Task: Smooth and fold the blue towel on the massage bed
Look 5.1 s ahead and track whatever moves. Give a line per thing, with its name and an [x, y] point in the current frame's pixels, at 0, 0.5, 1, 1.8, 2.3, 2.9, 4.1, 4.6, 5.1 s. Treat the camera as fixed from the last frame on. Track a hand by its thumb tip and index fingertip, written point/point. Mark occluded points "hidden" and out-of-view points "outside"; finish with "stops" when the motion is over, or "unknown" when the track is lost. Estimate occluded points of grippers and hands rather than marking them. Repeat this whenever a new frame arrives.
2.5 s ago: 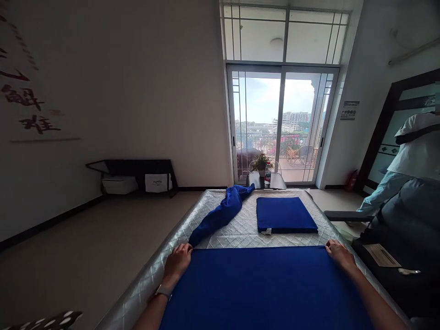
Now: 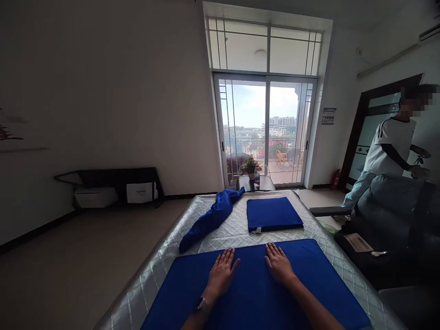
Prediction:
left hand: [235, 263]/[237, 251] [189, 272]/[193, 262] [234, 262]/[233, 251] [222, 266]/[221, 254] [187, 269]/[186, 261] [256, 285]/[256, 267] [250, 317]/[250, 287] unknown
right hand: [265, 257]/[264, 247] [301, 251]/[303, 245] [262, 259]/[262, 248] [273, 256]/[273, 245] [310, 249]/[311, 240] [252, 286]/[250, 267] [255, 314]/[252, 289] unknown

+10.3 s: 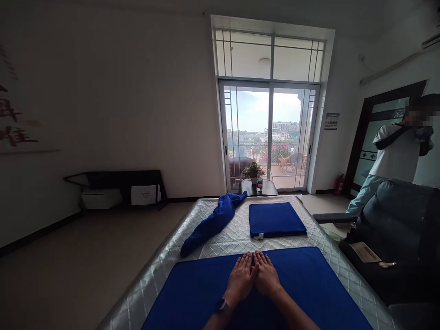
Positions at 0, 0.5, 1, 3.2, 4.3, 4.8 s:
left hand: [256, 268]/[254, 255] [182, 285]/[192, 272] [202, 272]/[200, 260] [211, 265]/[211, 256] [216, 269]/[218, 256] [190, 272]/[187, 260]
right hand: [253, 268]/[252, 254] [314, 261]/[315, 251] [309, 261]/[306, 251] [286, 255]/[284, 246] [275, 262]/[277, 252] [308, 257]/[310, 248]

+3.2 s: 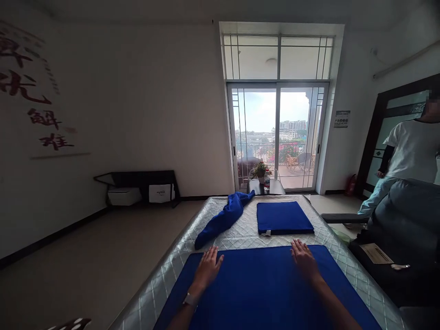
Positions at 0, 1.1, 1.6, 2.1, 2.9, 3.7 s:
left hand: [223, 257]/[222, 248] [227, 261]/[229, 249] [203, 262]/[201, 252] [257, 261]/[256, 250] [240, 262]/[240, 250] [226, 259]/[222, 250]
right hand: [292, 251]/[291, 242] [282, 257]/[284, 248] [315, 255]/[317, 246] [266, 263]/[263, 251] [296, 256]/[296, 245] [291, 257]/[291, 248]

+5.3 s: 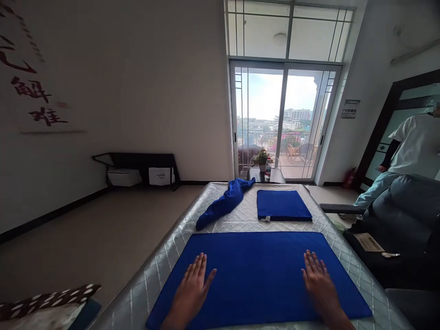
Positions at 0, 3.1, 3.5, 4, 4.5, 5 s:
left hand: [214, 273]/[207, 257] [204, 283]/[206, 265] [264, 276]/[263, 255] [227, 271]/[227, 252] [190, 269]/[194, 254] [264, 245]/[262, 234]
right hand: [303, 271]/[303, 256] [310, 272]/[309, 256] [259, 268]/[260, 253] [289, 266]/[289, 251] [319, 264]/[318, 251] [259, 246]/[258, 234]

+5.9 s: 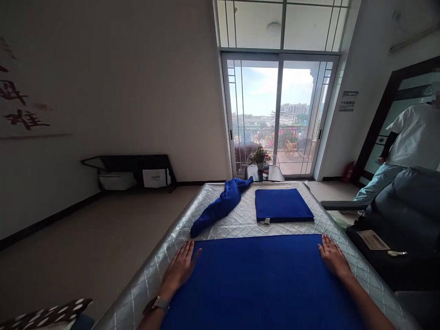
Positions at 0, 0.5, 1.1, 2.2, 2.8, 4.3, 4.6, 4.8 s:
left hand: [196, 255]/[193, 243] [193, 251]/[190, 240] [262, 251]/[258, 240] [206, 256]/[204, 245] [244, 277]/[245, 257] unknown
right hand: [321, 247]/[324, 237] [314, 245]/[314, 235] [257, 252]/[257, 239] [307, 248]/[305, 237] [269, 278]/[268, 259] [296, 310]/[295, 284] [344, 309]/[338, 287] [344, 309]/[339, 287]

